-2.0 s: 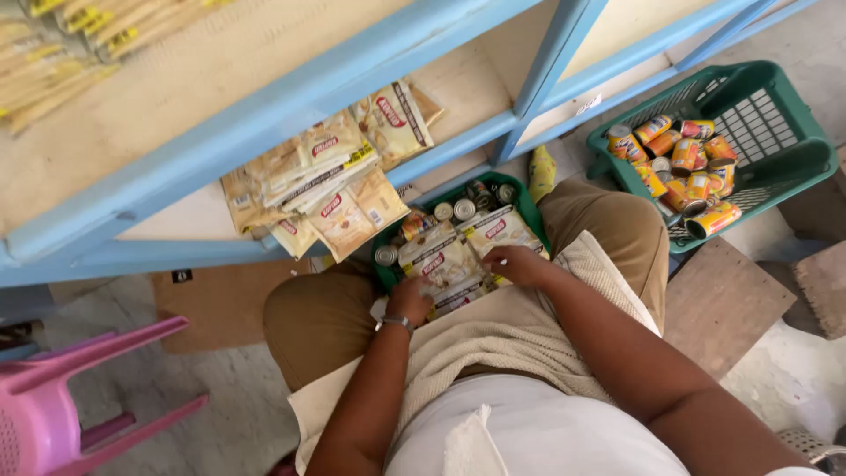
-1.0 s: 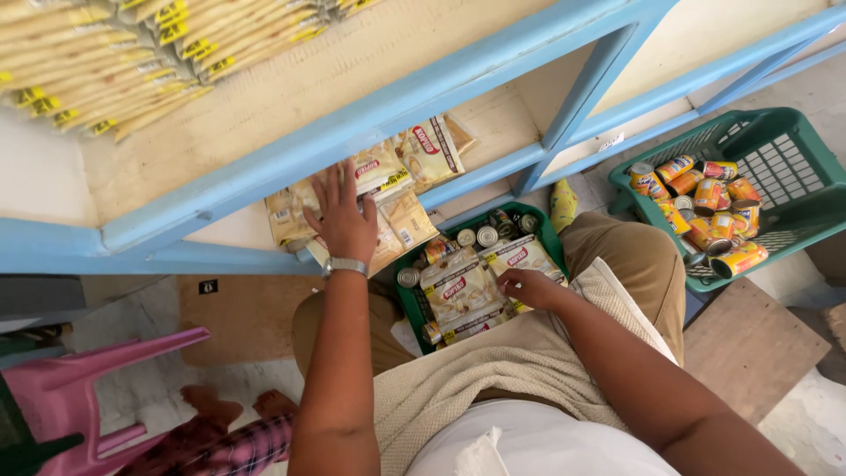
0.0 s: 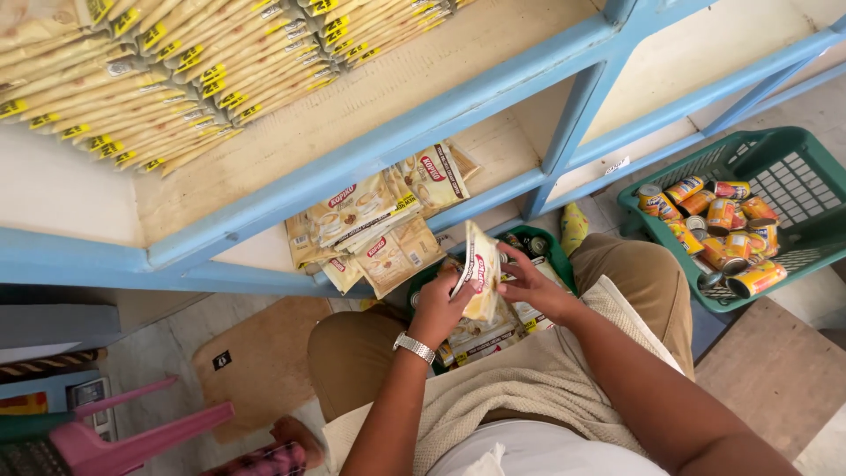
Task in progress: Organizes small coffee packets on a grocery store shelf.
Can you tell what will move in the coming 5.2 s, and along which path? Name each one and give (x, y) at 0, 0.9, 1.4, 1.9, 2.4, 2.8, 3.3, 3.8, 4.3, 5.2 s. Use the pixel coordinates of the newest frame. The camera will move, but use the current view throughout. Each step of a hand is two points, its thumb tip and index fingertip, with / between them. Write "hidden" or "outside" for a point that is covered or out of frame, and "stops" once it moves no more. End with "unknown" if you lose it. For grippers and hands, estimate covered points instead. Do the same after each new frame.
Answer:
cream Kopiko coffee packet: (478, 271) (478, 291) (498, 310) (516, 274) (509, 163) outside outside outside outside outside
left hand: (473, 283)/(468, 282) (462, 288)/(464, 280) (483, 315)/(484, 295) (484, 314)/(469, 270) (470, 252)/(425, 168) (414, 88)/outside outside outside outside (412, 216)/(425, 193)
right hand: (498, 291)/(504, 243) (511, 317)/(506, 271) (529, 324)/(522, 289) (557, 299)/(548, 249) (594, 223)/(588, 138) (524, 17)/outside outside outside (467, 1)/outside (472, 160)/(456, 111)

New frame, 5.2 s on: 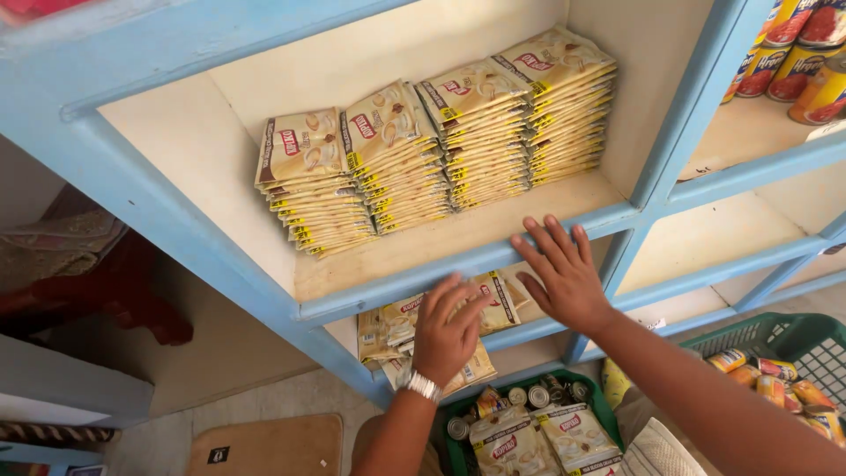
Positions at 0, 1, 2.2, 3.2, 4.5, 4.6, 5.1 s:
cream Kopiko coffee packet: (403, 317) (442, 331) (502, 404) (524, 407) stops
left hand: (475, 311)/(489, 294) (440, 367)/(440, 345) (458, 414)/(465, 410) (506, 439)/(508, 434) (513, 429)/(514, 427) (511, 432)/(512, 429) (503, 428)/(491, 395)
right hand: (521, 277)/(515, 241) (513, 454)/(498, 414) (548, 416)/(546, 407) (539, 388)/(529, 383) (543, 379)/(530, 376) (545, 376)/(531, 376) (542, 383)/(541, 388)

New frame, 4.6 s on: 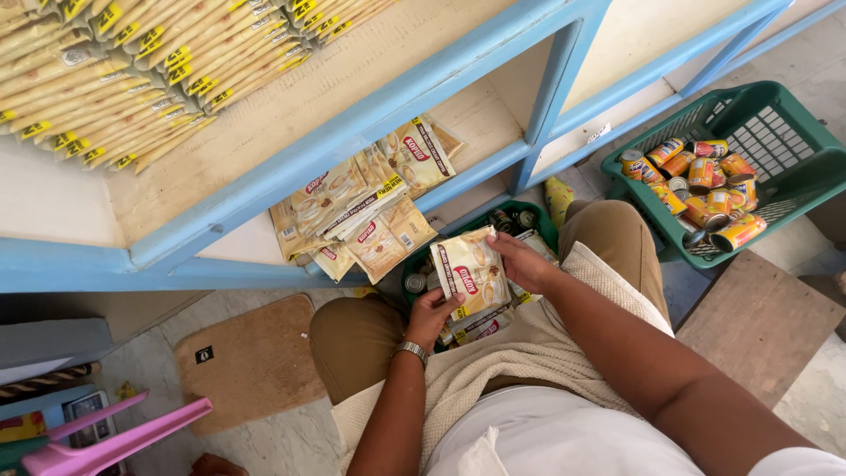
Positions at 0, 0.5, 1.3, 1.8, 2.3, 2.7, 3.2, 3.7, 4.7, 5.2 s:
cream Kopiko coffee packet: (471, 271) (469, 273) (454, 256) (449, 254) (456, 252) (454, 218) (432, 39) outside outside outside
left hand: (460, 296)/(462, 291) (453, 293)/(438, 262) (453, 289)/(443, 266) (450, 293)/(445, 272) (451, 296)/(445, 269) (436, 273)/(415, 246) (404, 143)/(376, 115) outside outside outside
right hand: (489, 237)/(476, 238) (488, 242)/(488, 247) (479, 269)/(479, 254) (489, 275)/(482, 252) (505, 281)/(495, 247) (505, 256)/(497, 216) (524, 128)/(522, 59) outside outside outside

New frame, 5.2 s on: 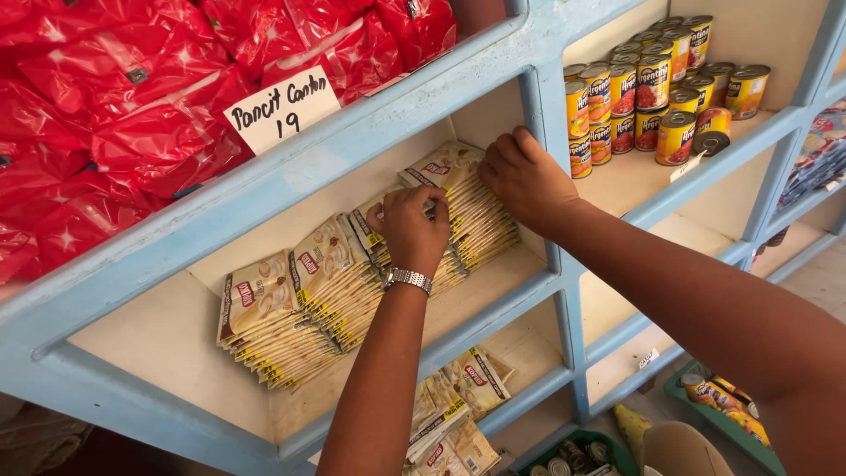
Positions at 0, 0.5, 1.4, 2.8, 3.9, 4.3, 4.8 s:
cream Kopiko coffee packet: (431, 401) (420, 396) (407, 391) (480, 432) (511, 430) (512, 438) (523, 449)
left hand: (442, 202)/(442, 198) (457, 258)/(459, 234) (426, 411)/(392, 379) (510, 448)/(502, 434) (478, 440)/(478, 430) (479, 445)/(482, 431) (517, 464)/(514, 449)
right hand: (502, 181)/(494, 162) (489, 180)/(484, 172) outside outside/(511, 426) (557, 437)/(551, 434) (551, 448)/(543, 436) (546, 457)/(535, 422)

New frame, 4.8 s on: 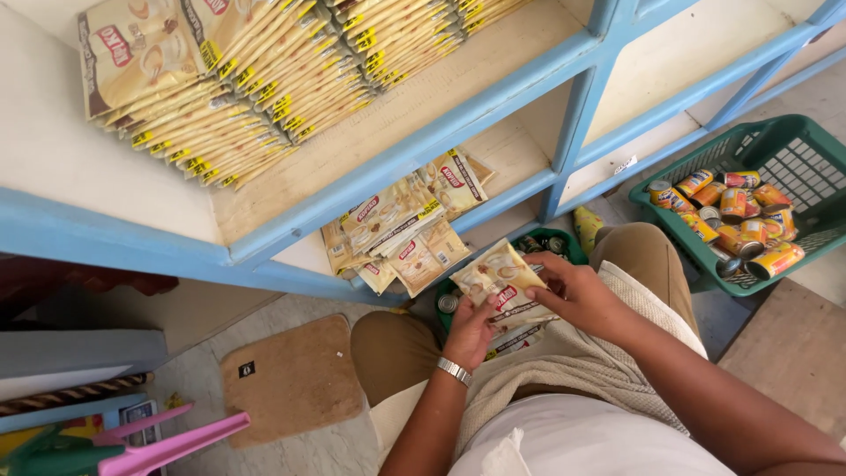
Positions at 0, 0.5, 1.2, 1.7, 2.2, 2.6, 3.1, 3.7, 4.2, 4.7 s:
cream Kopiko coffee packet: (502, 284) (503, 295) (524, 287) (513, 269) (512, 257) (513, 269) (506, 254) (519, 300) (517, 288) (497, 290)
left hand: (494, 297)/(492, 283) (483, 291)/(488, 284) (510, 307)/(505, 289) (498, 299)/(485, 270) (491, 300)/(484, 268) (494, 299)/(487, 274) (484, 289)/(452, 247) (469, 288)/(475, 277) (464, 286)/(471, 266) (455, 289)/(441, 280)
right hand: (528, 296)/(522, 263) (529, 289)/(518, 277) (543, 269)/(543, 273) (541, 279)/(551, 236) (538, 302)/(529, 261) (542, 301)/(525, 264) (553, 268)/(556, 236) (570, 248)/(550, 238) (547, 265)/(541, 256) (528, 294)/(518, 277)

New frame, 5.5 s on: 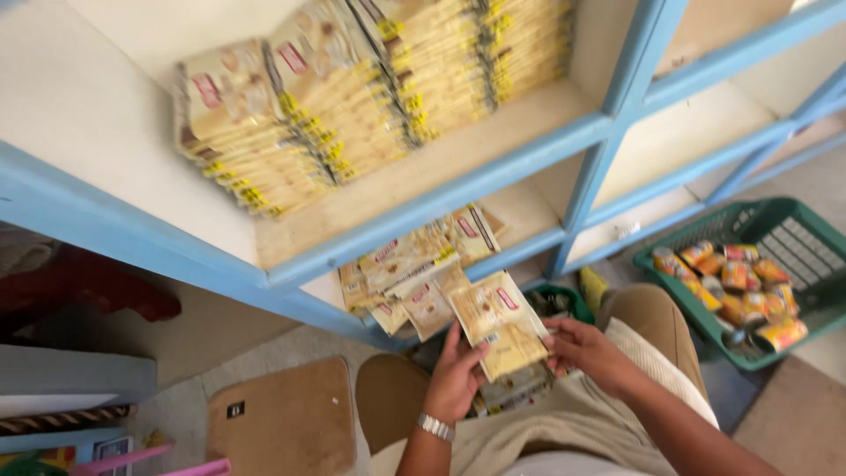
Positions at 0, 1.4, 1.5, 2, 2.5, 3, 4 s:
cream Kopiko coffee packet: (500, 325) (474, 151) (469, 121) (449, 13) outside outside hidden
left hand: (485, 346)/(469, 312) (462, 239)/(393, 154) (457, 211)/(389, 121) (432, 79)/(413, 49) (420, 52)/(418, 31) (417, 43)/(416, 27) (462, 394)/(467, 371)
right hand: (549, 339)/(535, 326) (555, 202)/(537, 174) (551, 169)/(533, 144) (540, 41)/(528, 12) (509, 33)/outside (479, 66)/outside (544, 285)/(537, 256)

